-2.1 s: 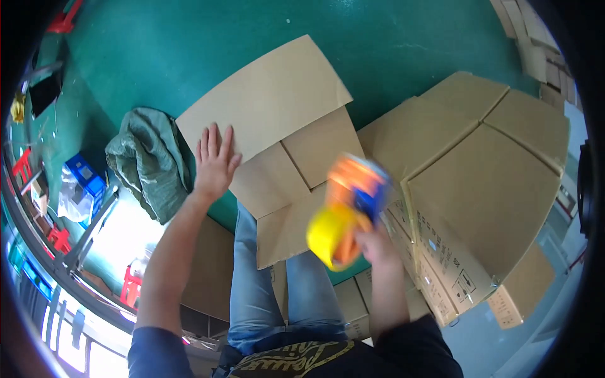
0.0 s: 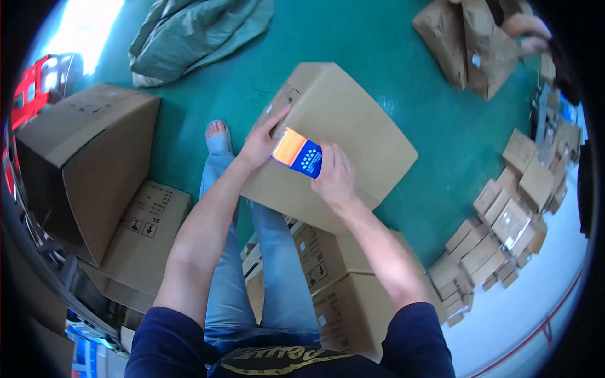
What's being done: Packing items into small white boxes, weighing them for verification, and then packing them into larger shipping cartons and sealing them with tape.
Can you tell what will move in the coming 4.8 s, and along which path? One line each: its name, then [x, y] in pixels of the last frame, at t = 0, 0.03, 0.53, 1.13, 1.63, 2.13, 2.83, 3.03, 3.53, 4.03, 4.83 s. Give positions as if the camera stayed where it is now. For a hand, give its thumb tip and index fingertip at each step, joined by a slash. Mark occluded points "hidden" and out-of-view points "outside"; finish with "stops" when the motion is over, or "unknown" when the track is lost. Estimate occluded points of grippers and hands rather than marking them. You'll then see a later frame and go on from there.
brown shipping carton: [331, 146] [330, 144] [318, 135] [318, 135] [318, 135] [318, 135] [318, 135] [318, 135] [318, 135] [338, 140] [349, 160]
orange and blue tape dispenser: [300, 153] [299, 148] [317, 152] [314, 158] [317, 160] [306, 162] [329, 170] [333, 170] [320, 163] [312, 158] [344, 178]
left hand: [288, 132]/[284, 106] [282, 128]/[280, 107] [274, 130]/[289, 130] [289, 150]/[288, 153] [291, 136]/[295, 146] [282, 142]/[278, 143] [266, 121]/[262, 124] [266, 117]/[263, 118] [275, 120]/[273, 122] [288, 98]/[284, 93] [305, 110]/[283, 99]
right hand: [319, 170]/[329, 147] [319, 165]/[326, 143] [328, 164]/[331, 142] [326, 169]/[327, 149] [329, 170]/[331, 150] [331, 171]/[326, 148] [353, 184]/[348, 160] [353, 184]/[350, 162] [346, 180]/[342, 155] [334, 175]/[336, 151] [365, 192]/[366, 174]

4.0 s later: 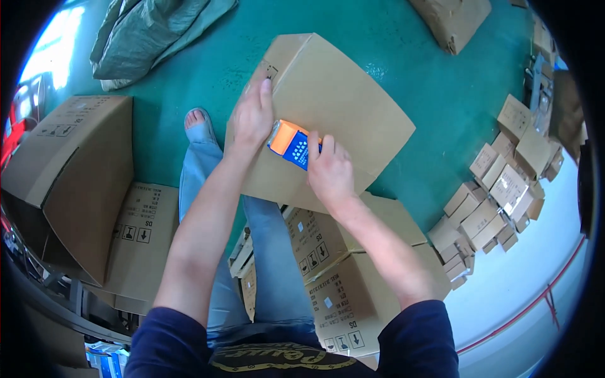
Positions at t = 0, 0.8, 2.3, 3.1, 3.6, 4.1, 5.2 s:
brown shipping carton: [320, 123] [340, 145] hidden [407, 168] [412, 170] [408, 178] [363, 156]
orange and blue tape dispenser: [293, 145] [330, 162] [374, 186] [366, 173] [349, 162] [383, 143] [285, 172]
left hand: [259, 83]/[256, 76] [280, 93]/[253, 85] unknown
right hand: [319, 160]/[319, 135] [354, 173]/[354, 155] [387, 190]/[390, 180] [377, 176]/[380, 167] [359, 162]/[361, 155] [370, 146]/[384, 152] [289, 171]/[312, 153]

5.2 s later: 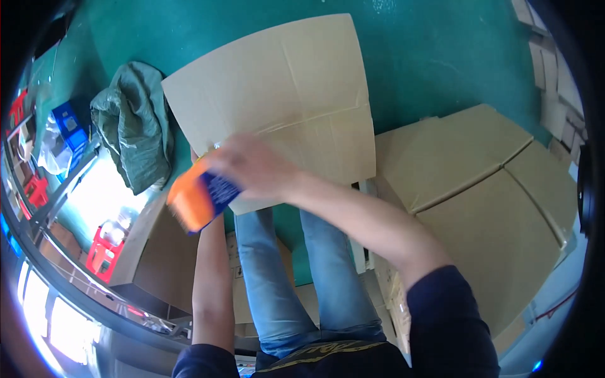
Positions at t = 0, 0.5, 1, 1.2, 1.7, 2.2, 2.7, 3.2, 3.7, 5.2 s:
brown shipping carton: [279, 113] [267, 126] [235, 178] stops
orange and blue tape dispenser: [203, 194] [325, 140] [436, 111] [214, 211] [27, 266] hidden hidden hidden hidden hidden
left hand: [197, 160]/[185, 152] [198, 157]/[202, 146] [247, 219]/[247, 213] [239, 301]/[240, 293] outside [158, 358]/[172, 363] [172, 370]/[182, 374] outside outside outside
right hand: [224, 185]/[208, 165] [332, 126]/[327, 113] [431, 111]/[437, 98] [229, 223]/[224, 200] [41, 269]/[33, 254] unknown

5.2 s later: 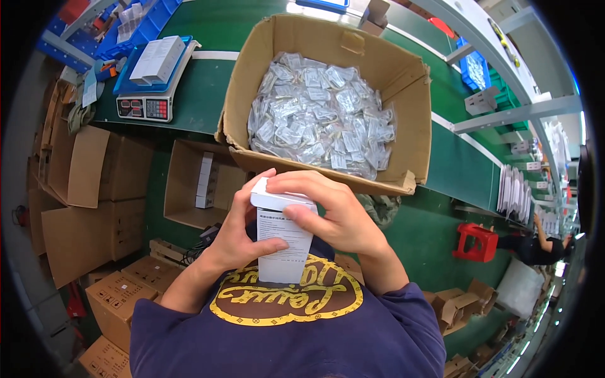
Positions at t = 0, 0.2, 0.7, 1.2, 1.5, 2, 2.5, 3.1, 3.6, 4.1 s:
small white product box: [284, 232] [260, 213] [227, 182] [190, 115] [108, 67] [142, 62] [137, 57] stops
small white product box: [374, 17] [374, 17] [374, 17] [374, 17] [374, 17] [374, 17] [374, 17] [313, 6] outside outside
small clear plastic parts packet: hidden hidden hidden hidden hidden hidden [315, 118] [337, 155] [334, 127] [249, 14]
left hand: [286, 247]/[265, 175] [268, 234]/[238, 155] [229, 195]/[216, 141] [180, 151]/[171, 116] [104, 78]/[104, 74] [134, 66]/[137, 66] [270, 11]/[267, 2] [314, 23]/[311, 7] [240, 19]/outside outside
right hand: [294, 201]/[277, 184] [274, 191]/[252, 176] [230, 155]/[220, 145] [190, 97]/[195, 67] [305, 72]/[304, 66] [321, 132]/[320, 113] [305, 128]/[310, 121] [335, 164]/[340, 157] [333, 132]/[343, 119] [250, 24]/outside

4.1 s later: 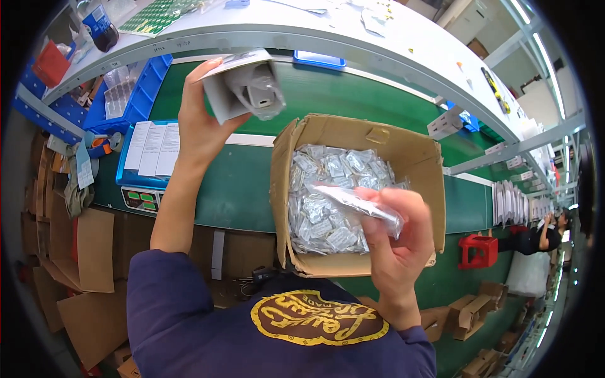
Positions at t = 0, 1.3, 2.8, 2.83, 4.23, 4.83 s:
small white product box: [241, 87] [314, 283] [122, 144] [125, 140] hidden [123, 141]
small white product box: [445, 124] [445, 124] [445, 124] [445, 124] [448, 105] outside
small clear plastic parts packet: hidden hidden hidden hidden [440, 208] [340, 227]
left hand: [250, 110]/[222, 63] [316, 286]/[308, 240] [121, 141]/[120, 139] [121, 138]/[119, 136] [374, 105]/[373, 75] [309, 256]/[264, 241]
right hand: [360, 215]/[389, 195] [324, 263]/[316, 244] [362, 240]/[363, 216] [353, 247]/[351, 220] [440, 215]/[451, 202] [327, 264]/[325, 255]

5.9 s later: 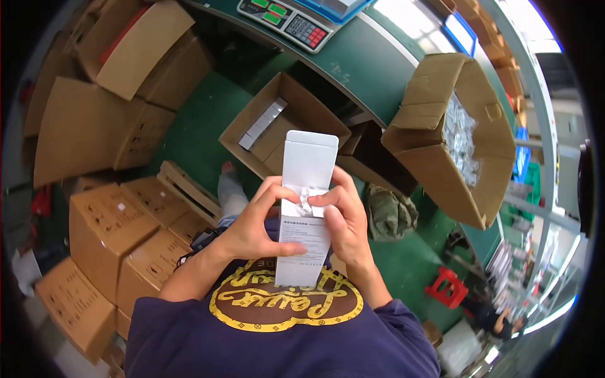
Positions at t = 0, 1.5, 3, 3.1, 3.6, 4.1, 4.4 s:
small white product box: [304, 215] outside outside outside outside outside outside
left hand: [300, 250]/[298, 196] outside outside outside outside outside outside
right hand: [321, 212]/[319, 200] outside [346, 62]/[340, 65] [347, 62]/[342, 64] [357, 58]/[354, 59] outside outside

